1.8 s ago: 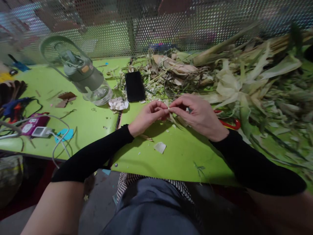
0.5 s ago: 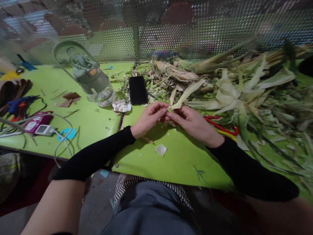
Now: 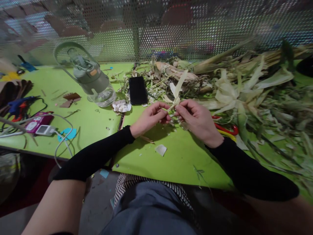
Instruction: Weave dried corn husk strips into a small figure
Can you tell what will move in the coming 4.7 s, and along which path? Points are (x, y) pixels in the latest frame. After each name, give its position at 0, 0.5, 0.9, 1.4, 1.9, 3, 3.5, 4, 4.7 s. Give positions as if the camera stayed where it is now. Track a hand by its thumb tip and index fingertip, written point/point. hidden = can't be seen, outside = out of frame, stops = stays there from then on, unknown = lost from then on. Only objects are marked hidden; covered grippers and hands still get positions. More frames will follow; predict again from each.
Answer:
woven corn husk strips: (175, 104) (169, 108) (173, 113) (172, 110) (176, 113) (176, 112) (177, 116) (176, 116) (172, 108)
left hand: (168, 111)/(169, 109) (173, 112)/(168, 113) (170, 113)/(168, 114) (172, 109)/(167, 116) (174, 117)/(170, 119) (171, 110)/(169, 112) (176, 121)/(173, 114) (180, 123)/(175, 122) (169, 109)/(162, 106)
right hand: (173, 106)/(176, 112) (172, 111)/(171, 115) (171, 106)/(173, 113) (174, 103)/(174, 111) (170, 107)/(171, 113) (181, 103)/(178, 112) (178, 102)/(177, 114) (176, 102)/(179, 111) (172, 109)/(172, 108)

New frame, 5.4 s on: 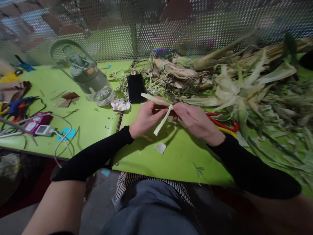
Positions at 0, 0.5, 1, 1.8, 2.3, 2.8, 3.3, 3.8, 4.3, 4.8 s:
woven corn husk strips: (170, 107) (175, 112) (177, 112) (174, 109) (170, 107) (169, 110) stops
left hand: (170, 109)/(167, 107) (170, 112)/(170, 113) (180, 117)/(172, 119) (178, 112)/(172, 114) (173, 108)/(169, 111) (170, 108)/(170, 112) (168, 106)/(170, 110) (170, 109)/(168, 106) (170, 110)/(168, 108) (172, 113)/(169, 112)
right hand: (171, 104)/(176, 117) (171, 103)/(178, 113) (176, 98)/(178, 105) (177, 101)/(176, 104) (171, 113)/(167, 113) (168, 115)/(164, 115) (168, 113)/(169, 115) (169, 105)/(171, 113) (169, 104)/(173, 107) (166, 108)/(171, 110)

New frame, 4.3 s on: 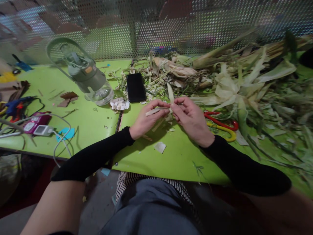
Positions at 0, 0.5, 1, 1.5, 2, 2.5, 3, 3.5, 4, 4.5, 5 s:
woven corn husk strips: (170, 108) (169, 109) (174, 110) (173, 108) (170, 106) (171, 109) (171, 111) (164, 104) (166, 107) (163, 107) (167, 110)
left hand: (170, 109)/(167, 107) (172, 112)/(169, 111) (173, 120)/(171, 117) (167, 108)/(163, 111) (164, 104)/(161, 107) (169, 111)/(168, 110) (172, 117)/(168, 115) (166, 103)/(167, 101) (168, 107)/(166, 106) (165, 105)/(167, 107) (168, 108)/(167, 109)
right hand: (168, 103)/(172, 106) (165, 107)/(170, 109) (169, 102)/(175, 105) (164, 110)/(167, 108) (167, 106)/(173, 110) (169, 103)/(172, 107) (168, 105)/(170, 108) (167, 107)/(171, 107) (162, 118)/(171, 125) (165, 110)/(169, 118) (170, 103)/(173, 112)

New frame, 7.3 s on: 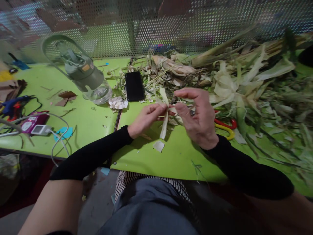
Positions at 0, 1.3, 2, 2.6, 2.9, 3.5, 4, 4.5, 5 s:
woven corn husk strips: (168, 108) (165, 108) (167, 110) (186, 41) (183, 49) (186, 56) (173, 48) (178, 53) (173, 46)
left hand: (171, 105)/(170, 115) (171, 102)/(168, 110) (173, 101)/(169, 111) (202, 21)/(190, 49) (183, 42)/(192, 46) (189, 57)/(189, 64) (178, 42)/(179, 43) (184, 51)/(179, 56) (179, 39)/(170, 49)
right hand: (174, 103)/(172, 101) (167, 105)/(169, 111) (170, 107)/(172, 118) (197, 35)/(189, 63) (202, 24)/(192, 44) (189, 40)/(186, 53) (174, 66)/(171, 69) (181, 46)/(186, 56) (178, 53)/(178, 57)

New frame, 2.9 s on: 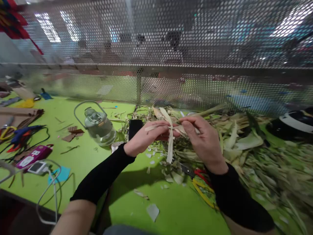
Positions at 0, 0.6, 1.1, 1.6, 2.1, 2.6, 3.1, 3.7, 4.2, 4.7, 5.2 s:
woven corn husk strips: (171, 129) (174, 132) (165, 121) (168, 129) (164, 123) (170, 128) (171, 128) (168, 129) (170, 127) (173, 132) (173, 133)
left hand: (170, 126)/(177, 127) (176, 134)/(176, 136) (168, 123)/(169, 119) (172, 130)/(169, 130) (168, 123)/(163, 122) (175, 137)/(171, 135) (176, 135)/(172, 138) (173, 143)/(170, 142) (172, 131)/(169, 142) (174, 136)/(168, 146) (176, 131)/(170, 141)
right hand: (182, 121)/(177, 124) (175, 123)/(174, 128) (166, 133)/(164, 133) (170, 126)/(174, 129) (168, 129)/(168, 129) (171, 130)/(171, 126) (172, 129)/(173, 130) (171, 135)/(166, 135) (174, 128)/(171, 126) (177, 126)/(173, 127) (176, 135)/(173, 137)

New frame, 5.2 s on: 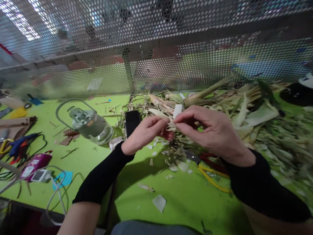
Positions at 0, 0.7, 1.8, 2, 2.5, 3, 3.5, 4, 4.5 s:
woven corn husk strips: (171, 120) (175, 123) (173, 124) (169, 121) (168, 110) (167, 110) (166, 111) (170, 117) (176, 120)
left hand: (174, 117)/(169, 130) (175, 133)/(175, 131) (175, 125)/(173, 124) (178, 127)/(174, 125) (168, 117)/(167, 111) (172, 112)/(170, 110) (166, 112)/(169, 110) (175, 123)/(169, 125) (175, 132)/(168, 135)
right hand: (175, 123)/(172, 125) (177, 127)/(174, 131) (176, 122)/(174, 122) (176, 120)/(173, 121) (163, 116)/(167, 123) (162, 121)/(166, 125) (162, 125)/(162, 126) (169, 111)/(170, 116) (165, 122)/(168, 117)

